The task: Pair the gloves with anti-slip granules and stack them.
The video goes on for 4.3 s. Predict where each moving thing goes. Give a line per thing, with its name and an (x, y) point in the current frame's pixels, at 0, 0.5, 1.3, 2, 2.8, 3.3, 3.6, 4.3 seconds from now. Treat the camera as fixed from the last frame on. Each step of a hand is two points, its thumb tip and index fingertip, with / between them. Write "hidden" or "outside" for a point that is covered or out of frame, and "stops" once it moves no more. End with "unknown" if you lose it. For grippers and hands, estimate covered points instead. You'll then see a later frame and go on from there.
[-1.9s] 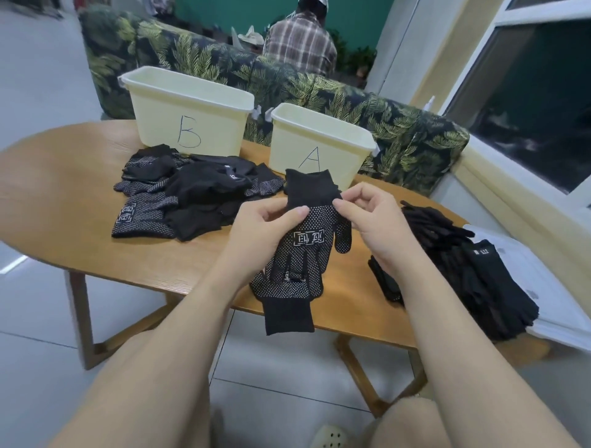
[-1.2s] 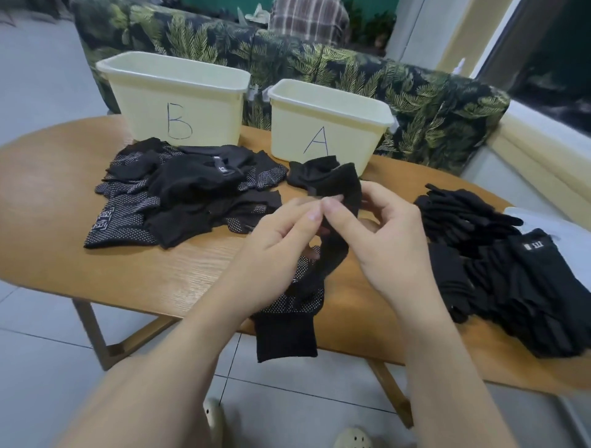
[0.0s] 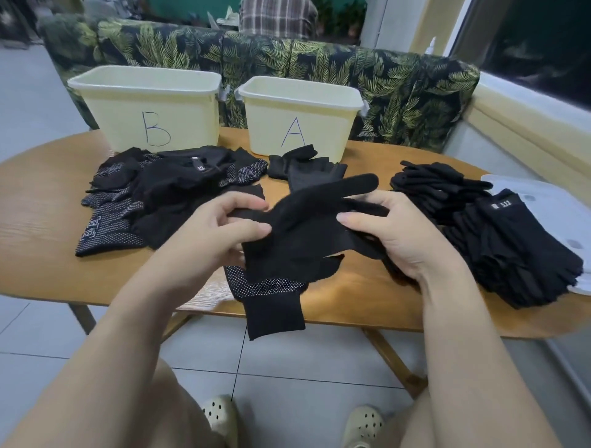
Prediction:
black glove with white grip dots: (300, 229) (326, 244) (310, 259) (304, 234) (356, 253) (372, 261) (365, 260) (346, 269)
left hand: (269, 236)/(271, 215) (324, 248)/(296, 224) (310, 238)/(305, 252) (277, 193)/(302, 219) (331, 244)/(342, 237) (345, 269)/(356, 256) (320, 271)/(326, 255) (331, 276)/(334, 252)
right hand: (339, 218)/(334, 203) (349, 217)/(336, 215) (351, 200)/(343, 198) (307, 264)/(313, 228) (358, 280)/(354, 277) (363, 294)/(368, 282) (364, 298)/(359, 291) (356, 255)/(339, 244)

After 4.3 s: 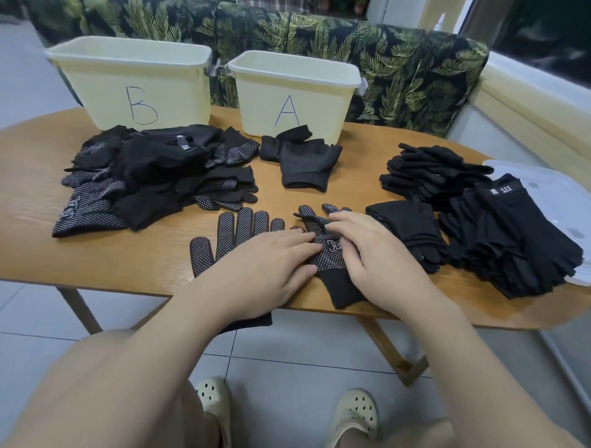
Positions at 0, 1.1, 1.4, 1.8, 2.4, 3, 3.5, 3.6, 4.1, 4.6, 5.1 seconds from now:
black glove with white grip dots: (331, 254) (309, 257) (308, 257) (305, 251) (311, 224) stops
black fingerless glove: (162, 155) (162, 155) (162, 155) (162, 155) (162, 155) (136, 136) (121, 139) (122, 139) (120, 146) (199, 189) (198, 184)
left hand: (318, 262)/(323, 237) (295, 204)/(299, 206) (303, 200)/(307, 205) (288, 212)/(295, 203) (276, 248)/(272, 212) (153, 168)/(136, 132) (137, 177)/(111, 146) (127, 178)/(100, 155) (85, 133)/(95, 128) (198, 160)/(190, 146) (191, 203)/(200, 189)
right hand: (346, 241)/(328, 229) (316, 248)/(314, 232) (316, 247)/(317, 224) (301, 249)/(313, 223) (294, 228)/(299, 204) (274, 218)/(268, 199) (223, 199)/(222, 179) (209, 199)/(207, 179) (168, 190)/(178, 142) (216, 193)/(219, 212) (221, 183)/(218, 194)

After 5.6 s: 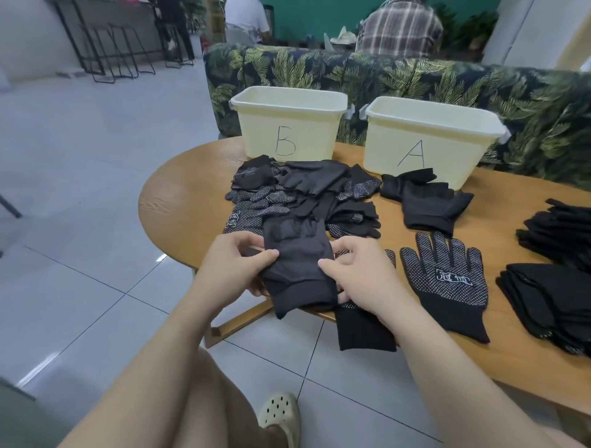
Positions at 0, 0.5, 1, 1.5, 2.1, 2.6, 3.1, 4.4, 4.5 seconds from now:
black glove with white grip dots: (245, 217) (245, 217) (242, 220) (230, 193) (365, 240) (395, 251) (374, 271) (417, 222) (419, 219)
black fingerless glove: (297, 259) (296, 270) (281, 271) (280, 262) stops
left hand: (274, 251)/(269, 253) (255, 231)/(251, 232) (232, 223)/(236, 223) (206, 188)/(218, 188) (346, 228)/(354, 240) (337, 222)/(345, 253) (378, 247)/(356, 276) (364, 201)/(367, 203) (368, 199)/(371, 198)
right hand: (322, 261)/(320, 259) (325, 260)/(344, 264) (292, 278)/(297, 276) (313, 253)/(307, 250) (375, 230)/(363, 238) (407, 217)/(401, 252) (375, 248)/(364, 246) (471, 217)/(458, 223) (472, 216)/(457, 221)

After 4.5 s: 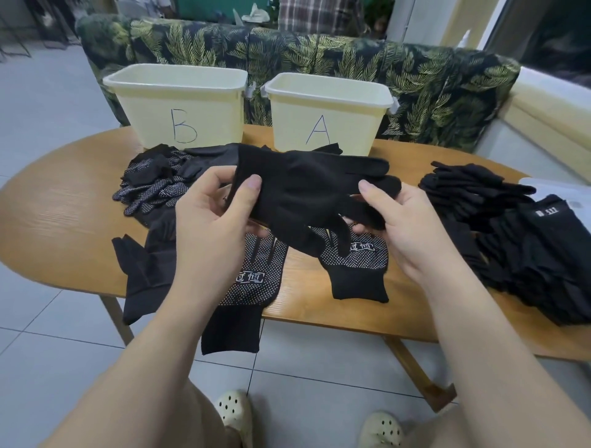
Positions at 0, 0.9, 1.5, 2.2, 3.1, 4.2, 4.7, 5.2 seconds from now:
black glove with white grip dots: (309, 194) (275, 223) (324, 271) (311, 216) (335, 238) (359, 267) (353, 263) (339, 257)
black glove with white grip dots: (248, 281) (248, 281) (248, 281) (233, 286) (246, 272) stops
left hand: (251, 179)/(256, 177) (273, 191)/(286, 185) (231, 237)/(241, 236) (246, 268)/(254, 246) (320, 264)/(318, 232) (354, 262)/(348, 227) (345, 261)/(335, 222) (345, 261)/(334, 221)
right hand: (360, 184)/(349, 191) (298, 223)/(292, 193) (314, 226)/(304, 232) (324, 180)/(314, 182) (348, 251)/(334, 243) (358, 229)/(351, 221) (360, 225)/(351, 203) (362, 232)/(362, 212)

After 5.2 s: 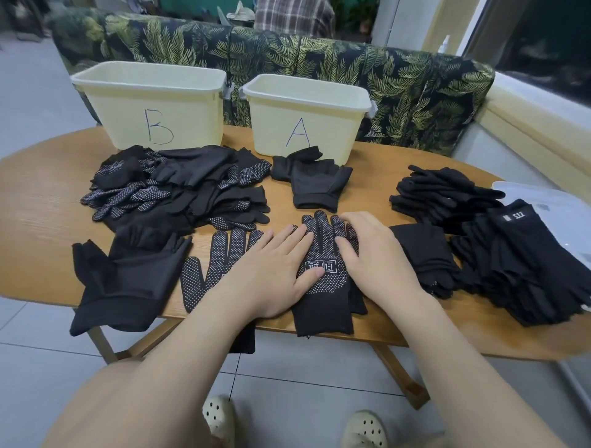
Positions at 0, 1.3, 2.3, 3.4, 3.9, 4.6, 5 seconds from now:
black fingerless glove: (129, 279) (129, 279) (129, 279) (129, 279) (129, 279) (106, 288) (115, 285)
black fingerless glove: (192, 164) (194, 163) (233, 221) (176, 225) (141, 252) (139, 260) (140, 262)
left hand: (321, 266)/(311, 226) (186, 175)/(185, 169) (207, 195)/(217, 201) (151, 238)/(166, 229) (87, 254)/(97, 228) (95, 270)/(99, 260) (96, 266)/(79, 260)
right hand: (339, 237)/(338, 217) (225, 216)/(228, 202) (259, 216)/(256, 216) (182, 209)/(165, 194) (136, 235)/(134, 223) (149, 231)/(148, 233) (154, 235)/(153, 230)

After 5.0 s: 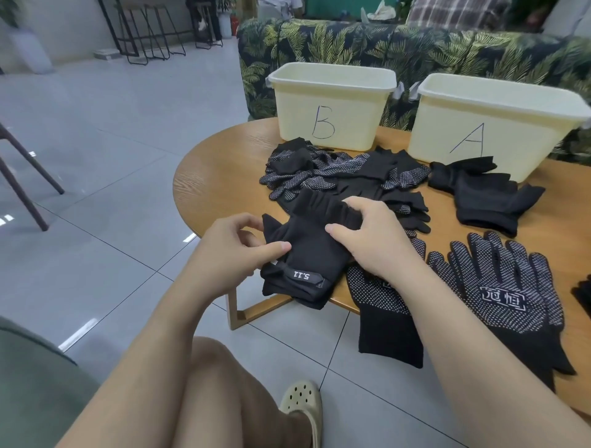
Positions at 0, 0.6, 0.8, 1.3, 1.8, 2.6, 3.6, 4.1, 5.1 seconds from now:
black fingerless glove: (297, 260) (309, 295) (309, 295) (309, 295) (303, 275) (330, 238) (531, 297) outside outside
black fingerless glove: (312, 245) (315, 250) (313, 249) (306, 257) (306, 263) (332, 228) (555, 285) outside outside
left hand: (289, 241)/(272, 231) (303, 257)/(305, 225) (298, 258)/(299, 223) (306, 270)/(301, 224) (316, 234)/(290, 238) (318, 196)/(300, 181) (530, 231)/(537, 232) outside outside
right hand: (330, 223)/(329, 219) (325, 230)/(330, 206) (325, 235)/(329, 210) (307, 273)/(318, 230) (311, 283)/(316, 237) (344, 255)/(335, 241) (587, 348)/(557, 324) outside outside

